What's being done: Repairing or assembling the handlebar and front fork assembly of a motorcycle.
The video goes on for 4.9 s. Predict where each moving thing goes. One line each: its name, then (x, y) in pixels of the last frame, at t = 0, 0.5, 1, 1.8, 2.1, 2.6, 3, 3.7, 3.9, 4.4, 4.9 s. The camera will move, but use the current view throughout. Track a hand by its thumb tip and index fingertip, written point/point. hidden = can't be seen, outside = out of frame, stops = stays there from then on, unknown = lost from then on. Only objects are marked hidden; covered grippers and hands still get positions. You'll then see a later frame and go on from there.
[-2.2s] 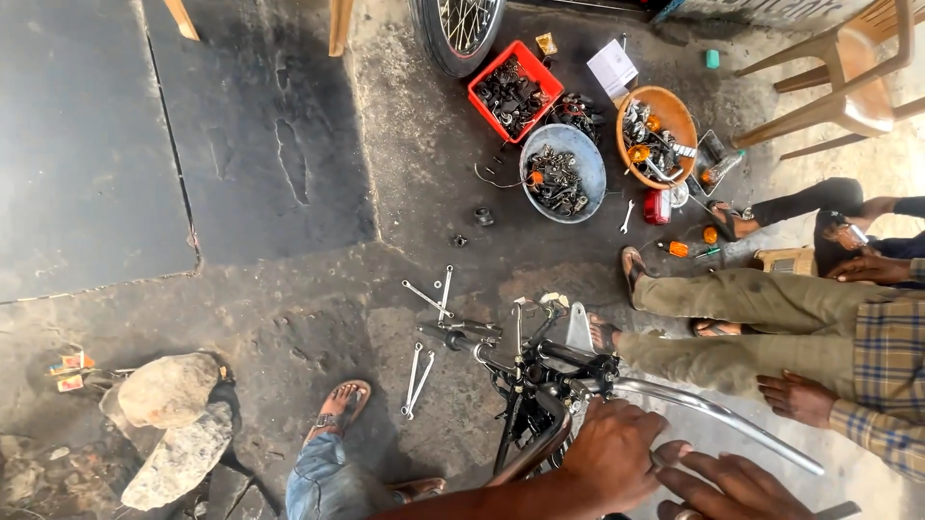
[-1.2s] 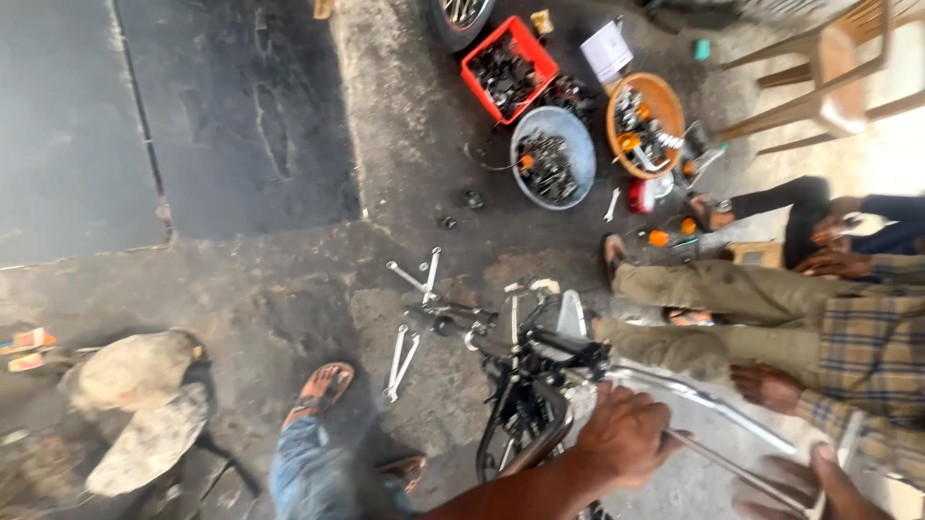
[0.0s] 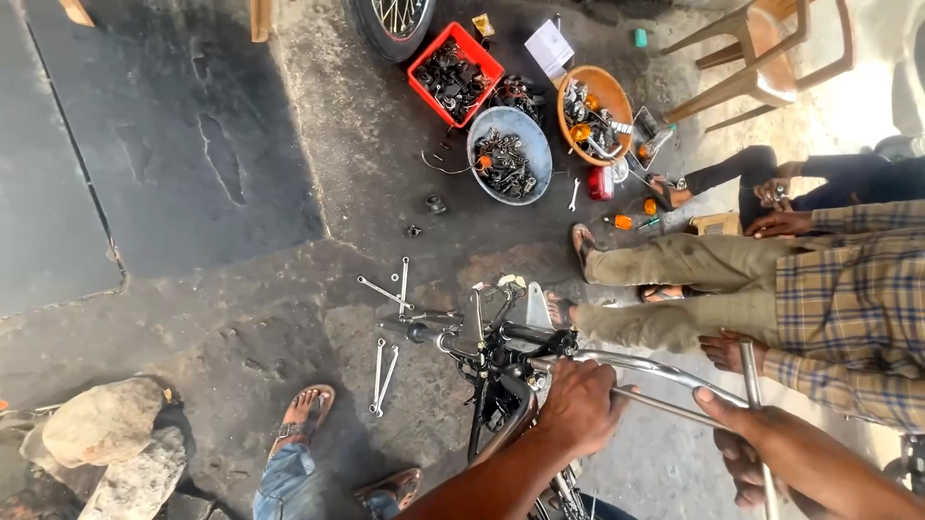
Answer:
steel T-handle socket wrench: (694, 415) (664, 410) (710, 416) (647, 345) (627, 292) (689, 356) (638, 343) (672, 377) (677, 369) (648, 343) (652, 350)
left hand: (634, 389)/(606, 397) (620, 375)/(609, 377) (671, 474)/(690, 379) (706, 277)/(663, 285) (645, 317)/(623, 292) (656, 397)/(674, 318) (674, 288)/(601, 211) (705, 302)/(667, 305) (695, 298)/(666, 296) (665, 244)/(620, 223) (678, 197)/(668, 183)
right hand: (712, 422)/(737, 431) (668, 414)/(659, 397) (706, 365)/(720, 340) (623, 430)/(604, 442) (711, 369)/(681, 330) (716, 290)/(716, 300) (677, 352)/(676, 376) (771, 317)/(787, 260) (706, 283)/(681, 267) (684, 346)/(695, 367) (718, 288)/(708, 230)

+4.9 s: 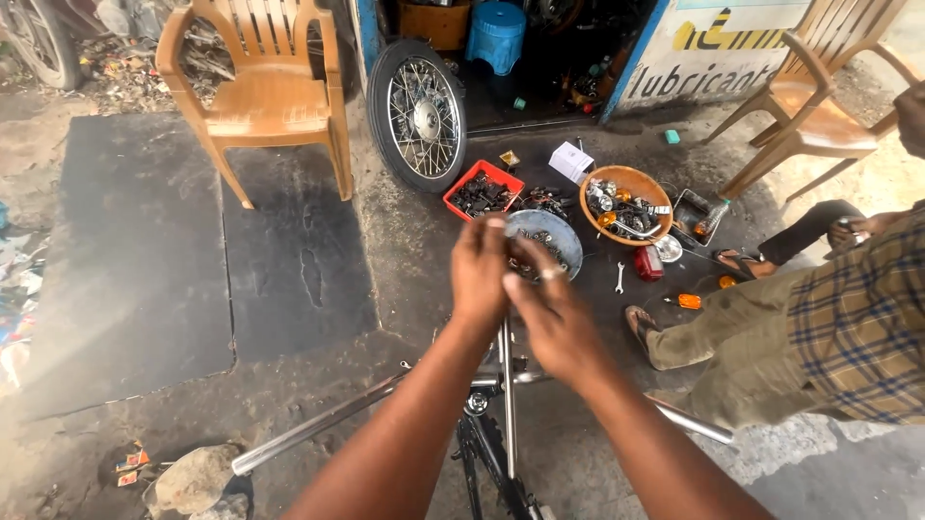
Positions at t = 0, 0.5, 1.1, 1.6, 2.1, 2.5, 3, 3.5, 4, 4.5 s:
steel T-handle socket wrench: (506, 354) (489, 348) (494, 353) (502, 365) (492, 332) (501, 347) (527, 350) (544, 375) (555, 336) (563, 376)
left hand: (503, 225)/(510, 220) (467, 349)/(430, 314) (480, 212)/(489, 205) (545, 401)/(474, 337) (464, 351)/(462, 334) (523, 229)/(531, 231) (466, 235)/(481, 239) (576, 405)/(526, 349) (552, 234)/(562, 231) (488, 242)/(483, 231)
right hand: (514, 280)/(526, 244) (476, 268)/(500, 285) (506, 290)/(506, 282) (466, 268)/(458, 265) (525, 274)/(527, 277) (507, 426)/(519, 434) (544, 378)/(501, 328) (552, 383)/(537, 338) (581, 381)/(579, 360) (539, 392)/(534, 360)

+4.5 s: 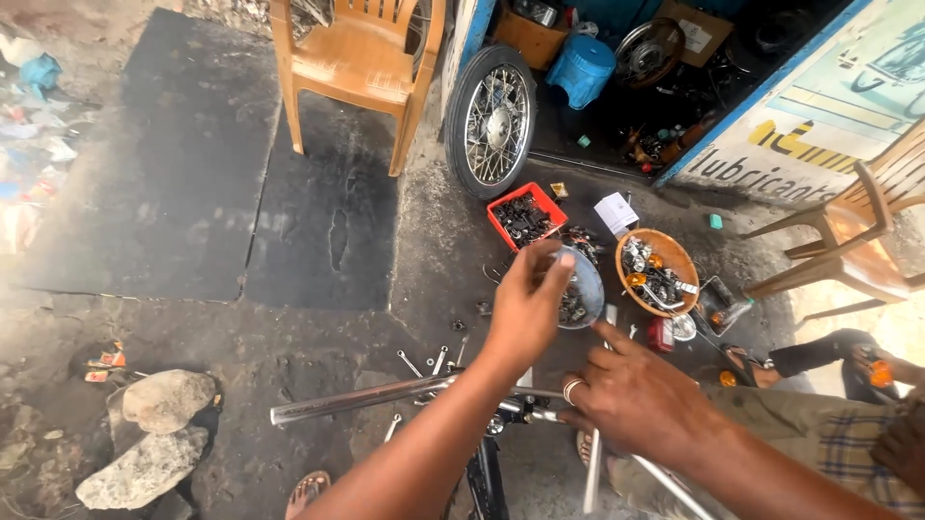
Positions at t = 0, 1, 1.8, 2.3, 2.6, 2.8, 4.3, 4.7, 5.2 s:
steel T-handle socket wrench: (598, 412) (565, 394) (524, 360) (573, 399) (540, 393) (543, 379) (568, 351) (513, 355) (520, 396)
left hand: (570, 261)/(561, 247) (593, 262)/(601, 255) (588, 267)/(588, 256) (546, 327)/(543, 308) (580, 431)/(535, 355) (554, 426)/(534, 358) (556, 348)/(545, 328) (564, 243)/(565, 249) (482, 257)/(480, 250)
right hand: (571, 419)/(573, 387) (577, 395)/(557, 354) (529, 371)/(518, 346) (555, 305)/(545, 294) (536, 287)/(524, 283) (539, 284)/(536, 283) (599, 289)/(601, 317) (511, 408)/(485, 462) (521, 319)/(519, 286)

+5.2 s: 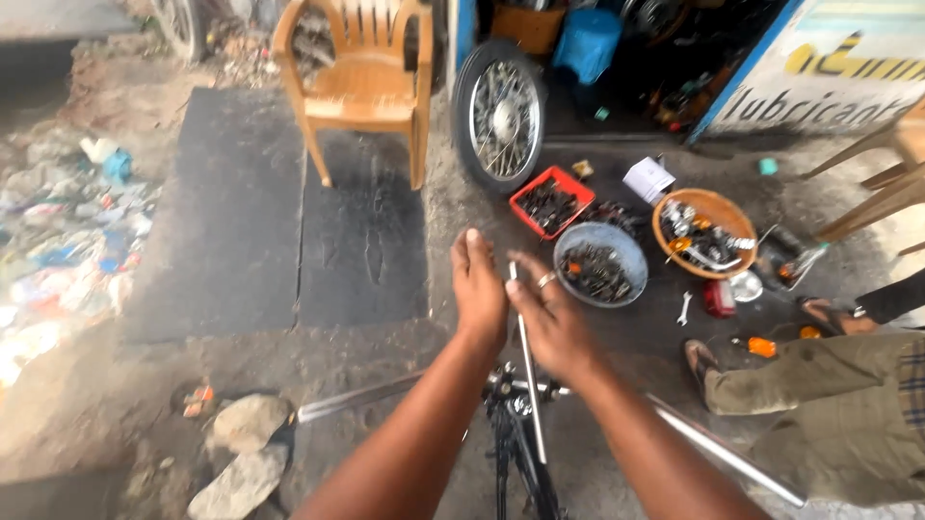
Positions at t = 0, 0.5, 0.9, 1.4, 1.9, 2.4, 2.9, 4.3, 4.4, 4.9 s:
steel T-handle socket wrench: (528, 361) (559, 322) (557, 301) (585, 319) (568, 286) (539, 286) (557, 273) (528, 328) (511, 331) (526, 314)
left hand: (476, 238)/(480, 235) (573, 379)/(545, 312) (523, 303)/(526, 274) (589, 270)/(551, 242) (566, 284)/(560, 277) (538, 291)/(462, 270) (546, 299)/(542, 282) (524, 351)/(492, 336) (527, 370)/(493, 365) (545, 317)/(537, 286)
right hand: (515, 286)/(512, 257) (541, 240)/(541, 241) (632, 291)/(640, 316) (617, 336)/(618, 372) (582, 278)/(597, 257) (538, 288)/(580, 304) (574, 252)/(591, 220) (535, 291)/(567, 281) (539, 300)/(582, 304) (563, 322)/(568, 319)

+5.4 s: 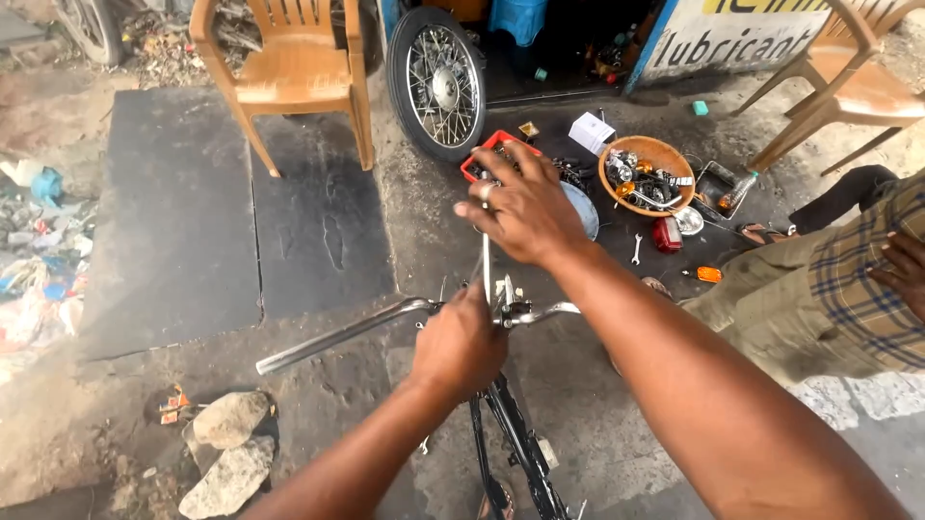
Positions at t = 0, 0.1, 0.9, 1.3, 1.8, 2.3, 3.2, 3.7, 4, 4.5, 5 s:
steel T-handle socket wrench: (487, 267) (471, 263) (492, 257) (481, 259) (482, 251) (483, 262) (483, 247) (513, 243) (469, 264) (495, 262) (486, 257)
left hand: (495, 331)/(472, 286) (498, 305)/(471, 277) (475, 203)/(466, 201) (499, 258)/(474, 243) (462, 283)/(470, 237) (522, 244)/(480, 233) (475, 232)/(475, 245) (522, 254)/(510, 239) (498, 284)/(471, 285) (490, 226)/(463, 207) (503, 292)/(476, 260)
right hand: (459, 211)/(477, 193) (445, 211)/(463, 189) (489, 309)/(513, 316) (507, 211)/(517, 195) (499, 228)/(536, 236) (495, 306)/(490, 316) (497, 214)/(538, 243) (521, 216)/(528, 197) (486, 212)/(519, 202) (496, 312)/(516, 324) (469, 222)/(475, 197)

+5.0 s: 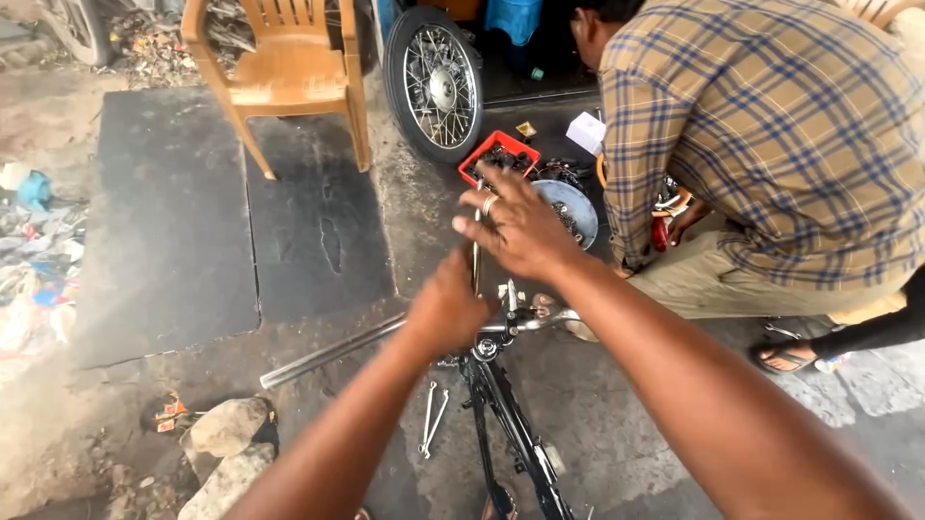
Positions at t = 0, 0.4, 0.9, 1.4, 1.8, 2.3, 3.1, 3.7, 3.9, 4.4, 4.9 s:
steel T-handle socket wrench: (477, 260) (484, 254) (494, 242) (516, 233) (501, 260) (490, 272) (526, 301) (547, 312) (546, 332) (579, 319) (527, 290)
left hand: (493, 294)/(467, 263) (471, 269)/(468, 260) (472, 208)/(469, 212) (487, 241)/(515, 223) (534, 317)/(490, 314) (498, 212)/(504, 212) (444, 256)/(430, 249) (497, 342)/(476, 301) (562, 364)/(534, 305) (576, 349)/(552, 310) (587, 313)/(484, 268)
right hand: (460, 226)/(466, 201) (465, 230)/(501, 209) (496, 283)/(501, 326) (574, 215)/(585, 230) (530, 232)/(553, 219) (502, 361)/(492, 333) (508, 293)/(526, 274) (592, 298)/(588, 303) (587, 333)/(580, 322) (650, 319)/(605, 315) (568, 271)/(570, 272)

